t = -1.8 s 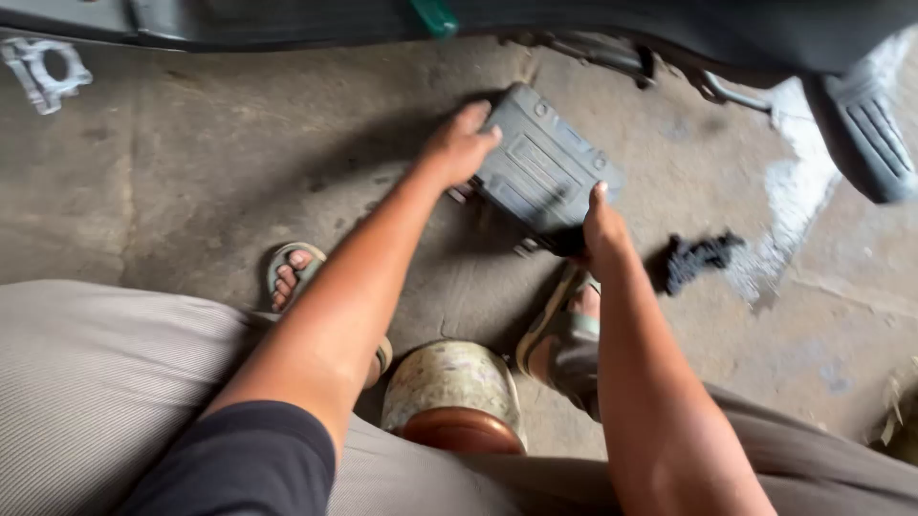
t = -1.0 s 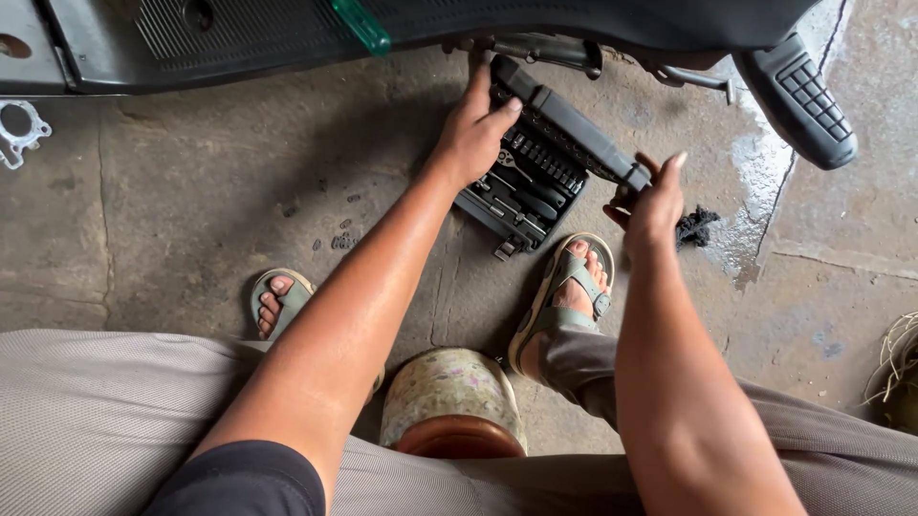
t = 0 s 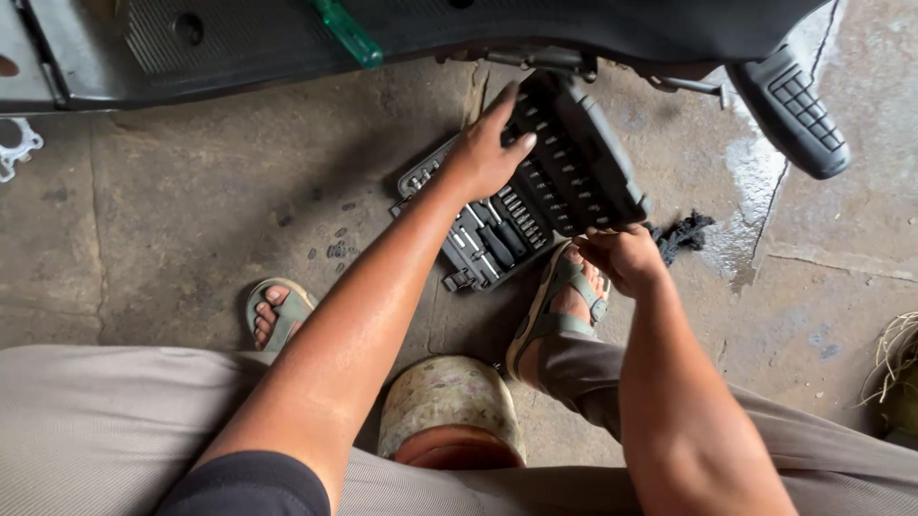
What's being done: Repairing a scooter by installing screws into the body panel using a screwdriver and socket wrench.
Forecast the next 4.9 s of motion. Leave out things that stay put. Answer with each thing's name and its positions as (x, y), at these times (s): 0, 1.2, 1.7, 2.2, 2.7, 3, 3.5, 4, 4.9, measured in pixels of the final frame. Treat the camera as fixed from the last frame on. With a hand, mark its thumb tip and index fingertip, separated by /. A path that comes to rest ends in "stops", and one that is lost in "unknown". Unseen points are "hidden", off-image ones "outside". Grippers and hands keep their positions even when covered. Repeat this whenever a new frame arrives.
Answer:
grey socket set case: (528, 183) (550, 170) stops
black-handled socket screwdriver: (462, 261) (466, 226) (449, 242) (464, 226) (469, 218) (475, 217) (473, 241) (306, 437) (229, 388)
small chrome bit socket: hidden hidden hidden hidden (567, 143) (584, 139) (506, 180) (311, 309) (269, 277)
left hand: (533, 137)/(513, 78) (461, 190)/(444, 202) (468, 189)/(462, 220) (484, 242)/(463, 234) (485, 241)/(464, 227) (503, 227)/(474, 219) (487, 203)/(475, 214) (307, 338)/(314, 336) (272, 321)/(284, 285)
right hand: (592, 230)/(587, 224) (517, 225)/(531, 234) (580, 219)/(588, 215) (594, 215)/(592, 213) (560, 140)/(570, 139) (578, 129)/(579, 133) (512, 160)/(511, 171) (301, 292)/(318, 300) (294, 280)/(311, 271)

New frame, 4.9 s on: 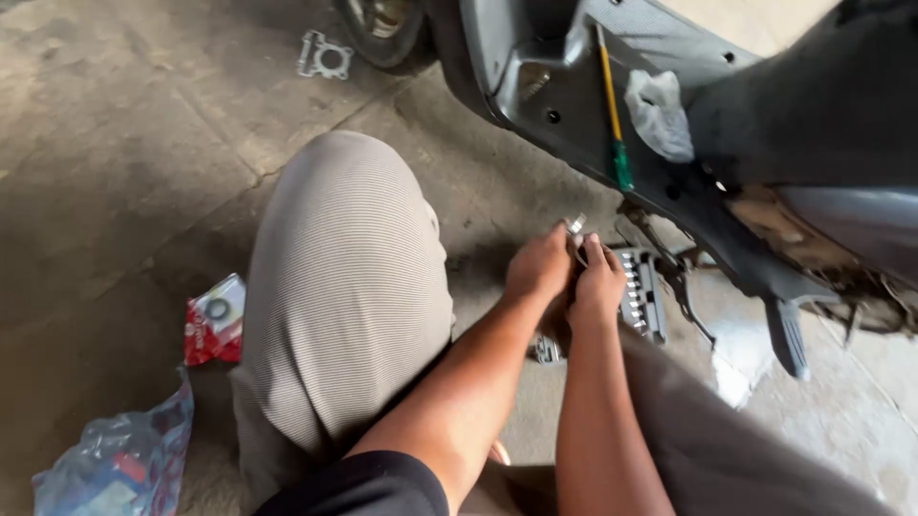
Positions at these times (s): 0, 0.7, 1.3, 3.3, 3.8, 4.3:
black-handled socket screwdriver: (572, 244) (561, 251) (489, 270) (613, 167) (542, 70) (584, 69)
small chrome bit socket: (577, 226) (555, 200) hidden (629, 156) (554, 60) (583, 6)
left hand: (573, 241)/(569, 236) (565, 207)/(552, 212) (517, 241)/(510, 245) (660, 149)/(633, 183) (536, 75)/(530, 70) (612, 42)/(606, 48)
right hand: (591, 237)/(579, 243) (604, 230)/(592, 231) (644, 389)/(637, 402) unknown

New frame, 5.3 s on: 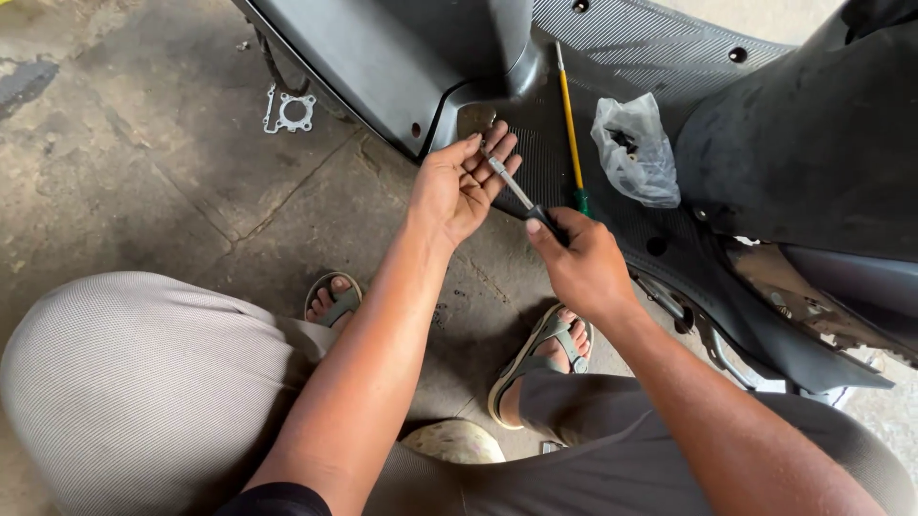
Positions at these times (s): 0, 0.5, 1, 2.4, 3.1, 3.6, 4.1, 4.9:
black-handled socket screwdriver: (531, 206) (536, 203) (539, 198) (513, 166) (462, 157) (471, 190) stops
small chrome bit socket: (495, 163) (499, 157) (495, 163) (489, 152) (450, 149) (451, 184) stops
small dark screw: (483, 149) (489, 145) (486, 151) hidden hidden hidden (431, 178) (431, 178)
left hand: (474, 137)/(493, 129) (476, 139)/(491, 128) (477, 149)/(486, 142) (384, 139)/(388, 153) unknown
right hand: (532, 223)/(544, 236) (533, 219)/(548, 223) (535, 212)/(547, 205) (499, 167)/(476, 140) (483, 175)/(465, 151) (461, 193)/(441, 173) stops

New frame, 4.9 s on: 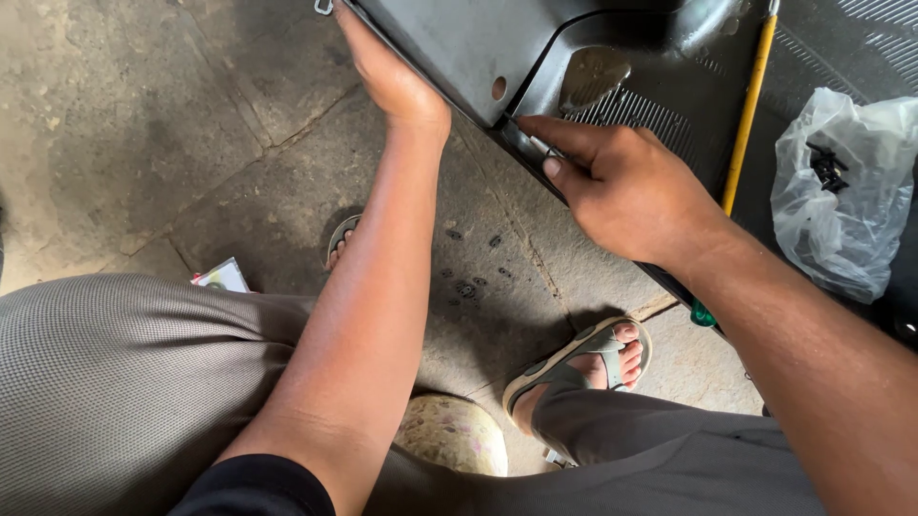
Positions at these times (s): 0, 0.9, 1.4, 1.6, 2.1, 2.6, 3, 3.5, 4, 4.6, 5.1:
black-handled socket screwdriver: (559, 161) (564, 159) (561, 157) (561, 158) (557, 153) (566, 139) (634, 183) (597, 144) (611, 178) (619, 165) (606, 173)
small chrome bit socket: (534, 142) (540, 142) (536, 141) (536, 142) (538, 134) (540, 126) (549, 129) (549, 137) (549, 145) (548, 134) (538, 138)
left hand: (339, 11)/outside (343, 14)/outside (338, 16)/outside (340, 18)/outside (348, 20)/outside (344, 13)/outside (383, 42)/(399, 19) (555, 118)/(564, 148) (532, 127)/(542, 140) (352, 7)/outside (344, 11)/outside
right hand: (550, 165)/(528, 124) (554, 162)/(529, 120) (548, 162)/(524, 120) (549, 162)/(527, 121) (559, 157)/(543, 119) (554, 135)/(535, 110) (561, 142)/(538, 140) (577, 163)/(565, 140) (615, 217)/(626, 161) (623, 192)/(628, 155) (614, 190)/(615, 171)

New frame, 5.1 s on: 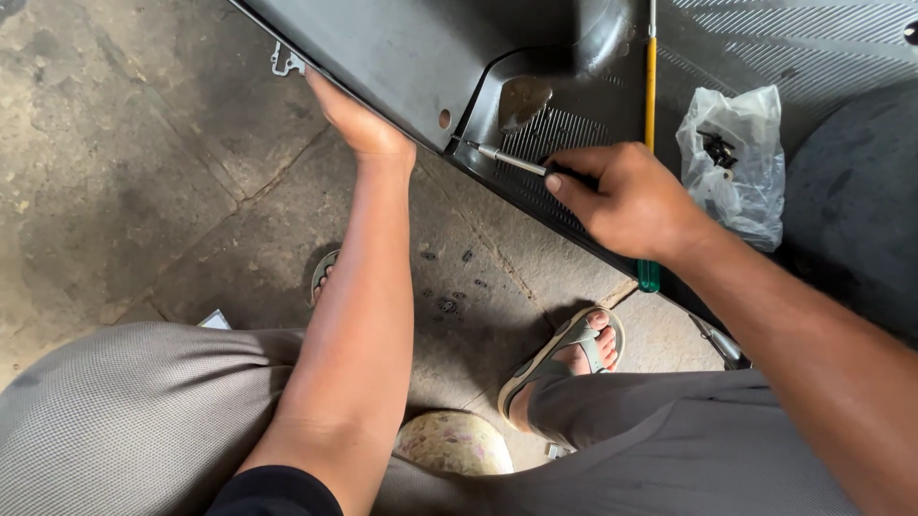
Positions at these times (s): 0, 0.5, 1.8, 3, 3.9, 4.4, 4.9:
right hand: (553, 183)/(553, 168) (538, 196)/(550, 176) (536, 197)/(538, 165) (539, 181)/(541, 154) (538, 176)/(537, 186) (538, 184)/(552, 188) (544, 163)/(543, 194)

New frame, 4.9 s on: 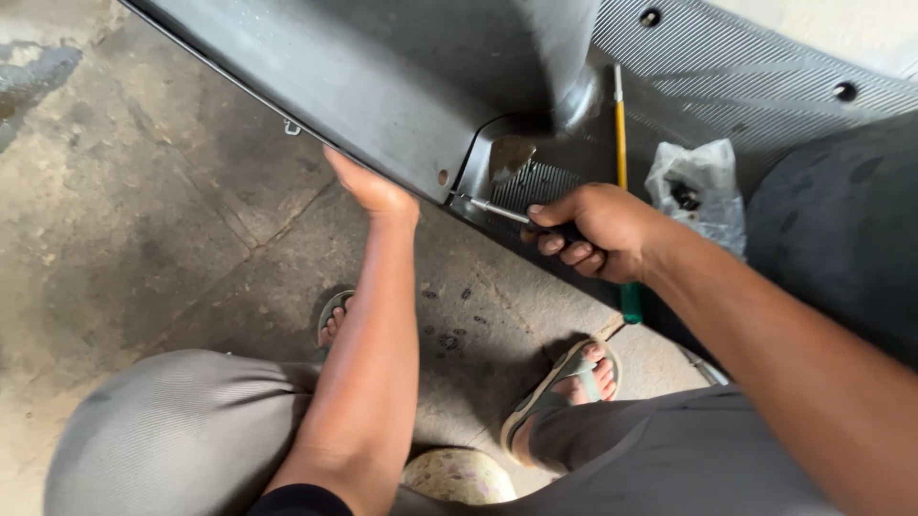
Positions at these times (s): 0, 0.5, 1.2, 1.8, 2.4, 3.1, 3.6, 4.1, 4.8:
left hand: (323, 139)/(346, 102) (323, 137)/(344, 104) (323, 140)/(341, 107) (322, 138)/(342, 100) (322, 138)/(342, 101) (326, 143)/(343, 107) (325, 143)/(340, 107) (327, 142)/(346, 109) (333, 148)/(356, 125)
right hand: (534, 213)/(535, 239) (530, 229)/(541, 222) (521, 235)/(533, 219) (520, 223)/(528, 238) (526, 217)/(533, 236) (522, 237)/(529, 223) (523, 234)/(540, 224) (522, 228)/(532, 254) (519, 234)/(542, 236)

